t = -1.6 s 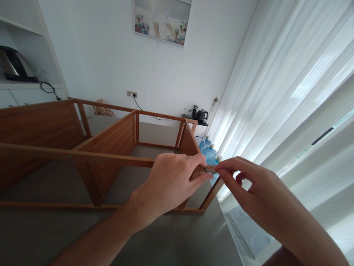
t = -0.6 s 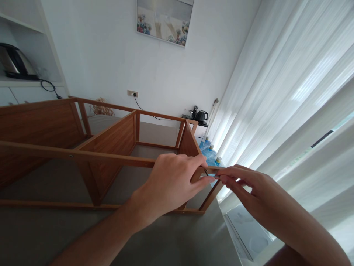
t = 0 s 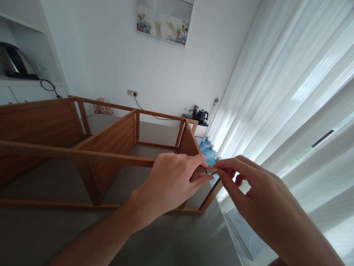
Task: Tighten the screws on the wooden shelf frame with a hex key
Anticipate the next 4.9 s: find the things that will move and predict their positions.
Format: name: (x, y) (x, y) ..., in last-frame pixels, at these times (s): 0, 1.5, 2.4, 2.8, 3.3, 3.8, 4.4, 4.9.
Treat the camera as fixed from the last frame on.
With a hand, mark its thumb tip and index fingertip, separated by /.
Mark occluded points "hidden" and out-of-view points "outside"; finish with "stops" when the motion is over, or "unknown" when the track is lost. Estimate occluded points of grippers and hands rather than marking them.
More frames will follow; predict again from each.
small metal hex key: (210, 173) (217, 174) (212, 174) (211, 173) stops
left hand: (213, 177)/(206, 166) (204, 173)/(205, 165) (216, 181)/(205, 165) stops
right hand: (219, 171)/(214, 172) (229, 175)/(221, 175) (225, 176)/(215, 171) (223, 176)/(216, 174) (222, 174)/(217, 173) (221, 171)/(215, 172) stops

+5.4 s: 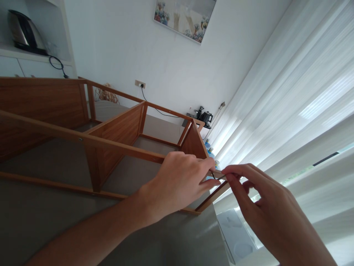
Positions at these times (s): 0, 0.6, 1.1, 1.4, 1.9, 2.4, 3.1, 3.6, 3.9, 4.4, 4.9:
small metal hex key: (217, 179) (218, 178) (218, 180) (242, 174) (169, 214) (180, 213) (187, 213) (186, 213) (185, 213) (184, 213) hidden
left hand: (222, 184)/(211, 171) (222, 182)/(211, 170) (210, 176)/(210, 172) (215, 181)/(215, 183) (157, 238)/(162, 220) (170, 233)/(178, 215) outside outside outside outside unknown
right hand: (228, 176)/(223, 175) (230, 180)/(225, 177) (232, 182)/(227, 179) (252, 178)/(248, 184) (181, 226)/(175, 225) unknown

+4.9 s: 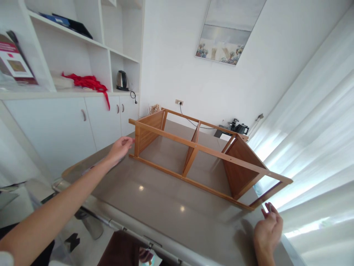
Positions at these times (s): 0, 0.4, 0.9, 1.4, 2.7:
right hand: (272, 212)/(267, 206) (264, 206)/(264, 203) (260, 201)/(256, 197) (257, 200)/(258, 196) (240, 212)/(237, 206)

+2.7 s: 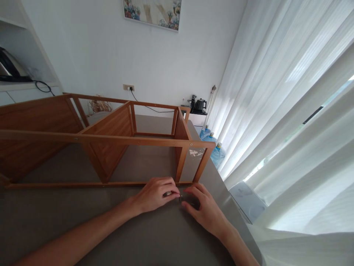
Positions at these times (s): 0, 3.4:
left hand: (178, 195)/(178, 194) (173, 180)/(177, 178)
right hand: (186, 202)/(183, 195) (184, 193)/(182, 195)

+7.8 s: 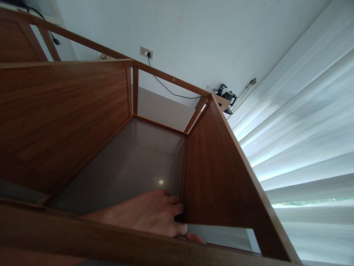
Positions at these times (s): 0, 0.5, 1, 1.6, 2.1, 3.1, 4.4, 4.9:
left hand: (179, 238)/(176, 236) (165, 263)/(178, 239) (172, 265)/(175, 232) (168, 262)/(172, 255) (171, 264)/(179, 252) outside/(181, 254) outside/(178, 250) outside/(178, 250)

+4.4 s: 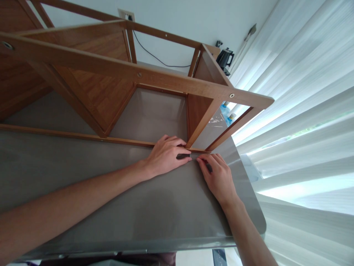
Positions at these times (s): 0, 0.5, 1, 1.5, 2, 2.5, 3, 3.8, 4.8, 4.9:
left hand: (191, 159)/(190, 153) (191, 158)/(190, 153) (191, 158)/(190, 153) (190, 157)/(190, 154) (185, 155)/(185, 150) (187, 154)/(188, 145) unknown
right hand: (200, 161)/(198, 160) (199, 161)/(195, 158) (198, 160)/(197, 159) (201, 160)/(198, 160) (200, 162)/(195, 160) (200, 161)/(194, 160) (200, 161)/(194, 160) (201, 161)/(195, 159) (199, 160)/(193, 156) (199, 160)/(193, 155)

